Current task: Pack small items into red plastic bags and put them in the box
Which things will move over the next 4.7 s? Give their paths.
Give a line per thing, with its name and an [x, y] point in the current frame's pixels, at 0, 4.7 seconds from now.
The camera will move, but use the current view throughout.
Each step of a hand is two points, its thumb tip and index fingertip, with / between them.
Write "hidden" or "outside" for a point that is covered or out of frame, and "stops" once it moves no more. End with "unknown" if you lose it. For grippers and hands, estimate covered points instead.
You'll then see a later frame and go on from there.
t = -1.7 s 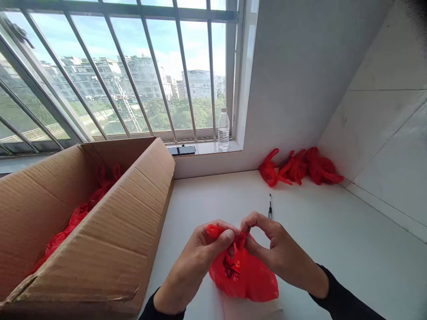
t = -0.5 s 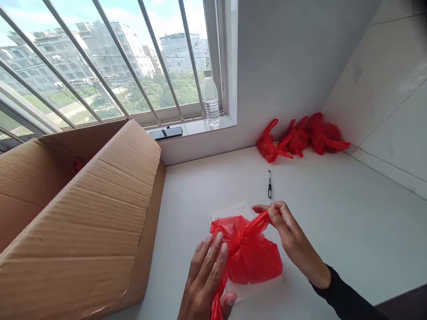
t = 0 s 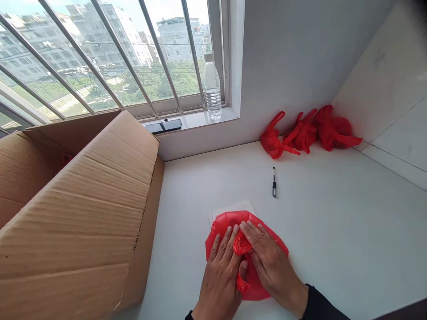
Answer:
red plastic bag of small items: [272, 140] [247, 249]
left hand: [240, 261]/[246, 235] [229, 252]/[229, 234]
right hand: [253, 248]/[242, 227] [276, 245]/[260, 239]

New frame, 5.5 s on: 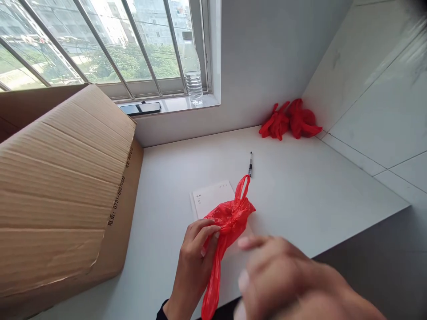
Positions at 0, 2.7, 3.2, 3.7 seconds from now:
red plastic bag of small items: [228, 222] [213, 233] [216, 228] [215, 241]
right hand: [250, 290]/[227, 278] [251, 215]/[251, 218] [225, 247]/[209, 261] [229, 232]/[224, 244]

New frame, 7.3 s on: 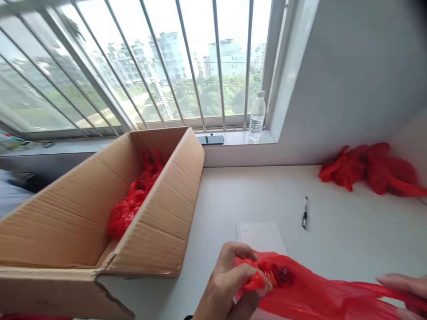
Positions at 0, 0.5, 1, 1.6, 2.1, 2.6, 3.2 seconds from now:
red plastic bag of small items: [297, 289] [279, 267] [265, 251] [278, 265] [264, 257] stops

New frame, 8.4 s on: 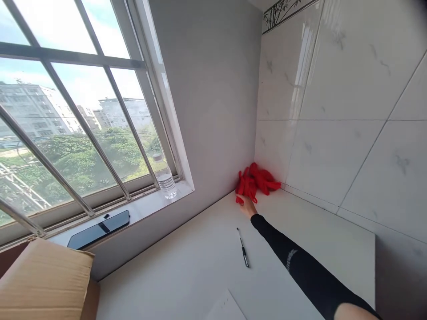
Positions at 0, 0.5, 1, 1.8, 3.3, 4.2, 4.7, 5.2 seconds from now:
red plastic bag of small items: [246, 187] [241, 195] outside outside outside outside outside outside
right hand: [234, 198]/[235, 196] [242, 186]/[240, 185] [283, 286]/[257, 306] outside outside outside outside outside

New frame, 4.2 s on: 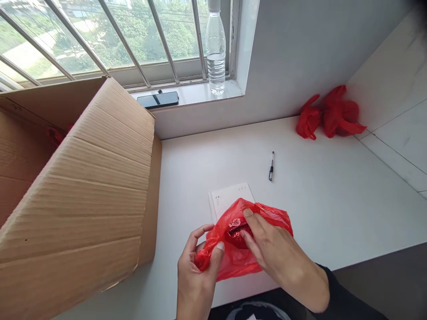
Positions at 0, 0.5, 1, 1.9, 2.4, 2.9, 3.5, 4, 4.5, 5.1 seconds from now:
red plastic bag of small items: [240, 238] [231, 247] [233, 253] [237, 247] [230, 246] [236, 251] [238, 252] [240, 247] [240, 249] [242, 239]
left hand: [226, 241]/[212, 227] [203, 241]/[202, 239] [209, 239]/[211, 241] [202, 256]/[198, 267] [198, 243]/[206, 232] [208, 248]/[209, 229] [217, 250]/[218, 228] [222, 240]/[220, 221] [224, 240]/[221, 221] [215, 261]/[230, 244]
right hand: [247, 232]/[240, 211] [247, 254]/[230, 253] [239, 246]/[224, 237] [248, 259]/[228, 244] [248, 259]/[226, 239] [265, 268]/[243, 247] [260, 250]/[239, 234] [257, 248]/[242, 228] [264, 262]/[243, 245] [271, 245]/[254, 235]

